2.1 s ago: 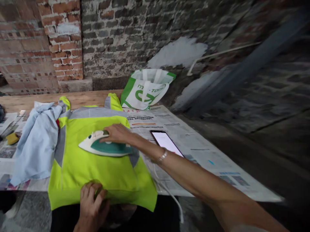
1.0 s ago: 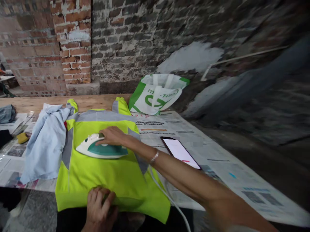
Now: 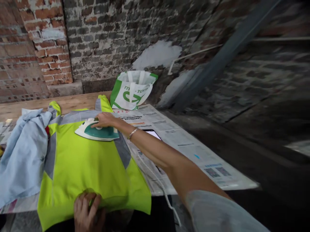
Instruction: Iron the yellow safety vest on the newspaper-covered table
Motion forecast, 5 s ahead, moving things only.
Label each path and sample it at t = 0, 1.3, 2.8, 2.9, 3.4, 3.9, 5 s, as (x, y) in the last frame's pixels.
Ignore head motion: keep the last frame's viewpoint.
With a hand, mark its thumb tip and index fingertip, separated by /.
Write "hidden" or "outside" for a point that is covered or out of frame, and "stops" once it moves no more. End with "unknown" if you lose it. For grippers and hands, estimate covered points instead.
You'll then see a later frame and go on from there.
white and teal iron: (97, 131) (96, 158) (93, 152) (92, 139) (97, 134) (101, 165) (93, 151)
yellow safety vest: (86, 158) (86, 158) (86, 158) (86, 158) (86, 158) (86, 158) (88, 165)
right hand: (89, 128)/(97, 124) (89, 152)/(96, 146) (85, 148)/(92, 140) (85, 134)/(91, 128) (90, 131)/(97, 126) (93, 159)/(99, 151) (95, 144)/(94, 141)

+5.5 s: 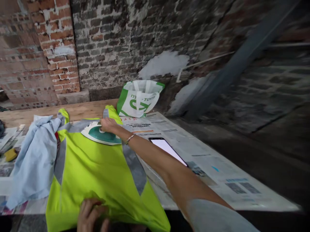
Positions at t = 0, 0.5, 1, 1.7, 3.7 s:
white and teal iron: (101, 135) (101, 154) (103, 149) (103, 135) (100, 145)
yellow safety vest: (96, 168) (96, 162) (98, 148) (99, 148) (97, 145)
left hand: (101, 213)/(103, 207) (97, 126)/(95, 123) (99, 121)/(97, 120) (75, 129)/(74, 125) (77, 135)/(76, 135)
right hand: (101, 129)/(102, 126) (102, 143)/(101, 142) (106, 139)/(103, 141) (104, 129)/(102, 128) (101, 137)/(100, 135)

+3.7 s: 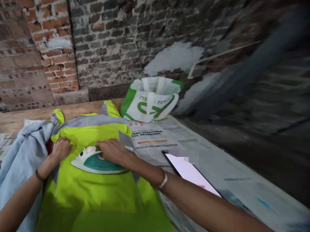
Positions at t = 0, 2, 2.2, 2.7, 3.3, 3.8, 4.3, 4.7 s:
white and teal iron: (99, 162) (95, 146) (95, 152) (96, 160) (102, 155) (102, 159) (99, 182) (97, 176)
yellow safety vest: (94, 173) (92, 183) stops
right hand: (100, 152)/(99, 149) (97, 132)/(96, 134) (98, 142)/(96, 139) (102, 150)/(99, 146) (103, 148)/(101, 143) (102, 147)/(101, 144) (98, 170)/(97, 165) (97, 165)/(95, 159)

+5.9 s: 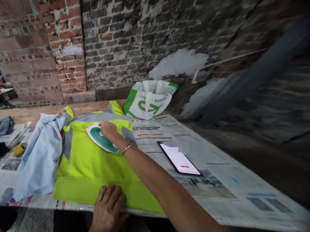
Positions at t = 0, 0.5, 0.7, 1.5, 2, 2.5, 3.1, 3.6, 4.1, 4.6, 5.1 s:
white and teal iron: (103, 139) (103, 157) (102, 142) (106, 157) (93, 137) (109, 149) (93, 135) (107, 158) (107, 142) (114, 151) (111, 134)
left hand: (128, 214)/(125, 196) (126, 212)/(125, 195) (127, 213)/(125, 196) (128, 213)/(126, 196) (125, 210)/(124, 195) (128, 214)/(124, 195) (127, 210)/(124, 192) (126, 208)/(123, 193) (123, 207)/(124, 193) (125, 208)/(124, 194) (127, 211)/(124, 194)
right hand: (104, 128)/(102, 128) (104, 147)/(103, 144) (103, 132)/(102, 132) (104, 146)/(104, 143) (95, 128)/(93, 128) (109, 139)/(109, 136) (91, 128)/(92, 126) (100, 148)/(109, 152) (102, 129)/(107, 132) (108, 134)/(115, 138) (109, 120)/(112, 122)

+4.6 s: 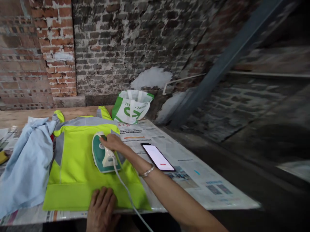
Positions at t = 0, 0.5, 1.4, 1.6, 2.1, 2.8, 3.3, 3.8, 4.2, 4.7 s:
white and teal iron: (105, 155) (102, 137) (87, 140) (88, 151) (81, 146) (97, 159) (101, 140) (105, 149) (101, 139) (107, 154)
left hand: (117, 211)/(116, 196) (120, 213)/(116, 197) (123, 218)/(117, 198) (122, 216)/(117, 197) (124, 217)/(117, 198) (124, 216)/(117, 197) (122, 215)/(117, 198) (120, 215)/(116, 197) (123, 215)/(117, 197) (119, 214)/(116, 197)
right hand: (99, 138)/(105, 142) (100, 124)/(103, 127) (82, 128)/(87, 130) (82, 135)/(88, 138) (75, 134)/(80, 135) (91, 144)/(98, 147) (98, 128)/(103, 130) (101, 135)/(106, 138) (97, 127)/(101, 129) (101, 138)/(106, 141)

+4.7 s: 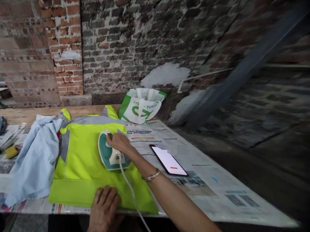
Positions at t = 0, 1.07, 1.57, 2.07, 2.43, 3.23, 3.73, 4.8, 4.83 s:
white and teal iron: (112, 153) (105, 149) (100, 142) (94, 146) (90, 137) (87, 143) (89, 138) (117, 142) (118, 145)
left hand: (122, 213)/(120, 196) (125, 216)/(120, 197) (127, 216)/(121, 196) (127, 218)/(121, 198) (128, 219)/(122, 198) (82, 174)/(80, 164) (94, 141)/(87, 141) (117, 147)/(110, 142) (118, 151)/(110, 145)
right hand: (107, 136)/(112, 140) (100, 135)/(106, 138) (94, 130)/(99, 133) (88, 133)/(94, 136) (84, 127)/(89, 129) (95, 129)/(98, 127) (118, 141)/(118, 135) (123, 141)/(119, 136) (123, 142)/(119, 136)

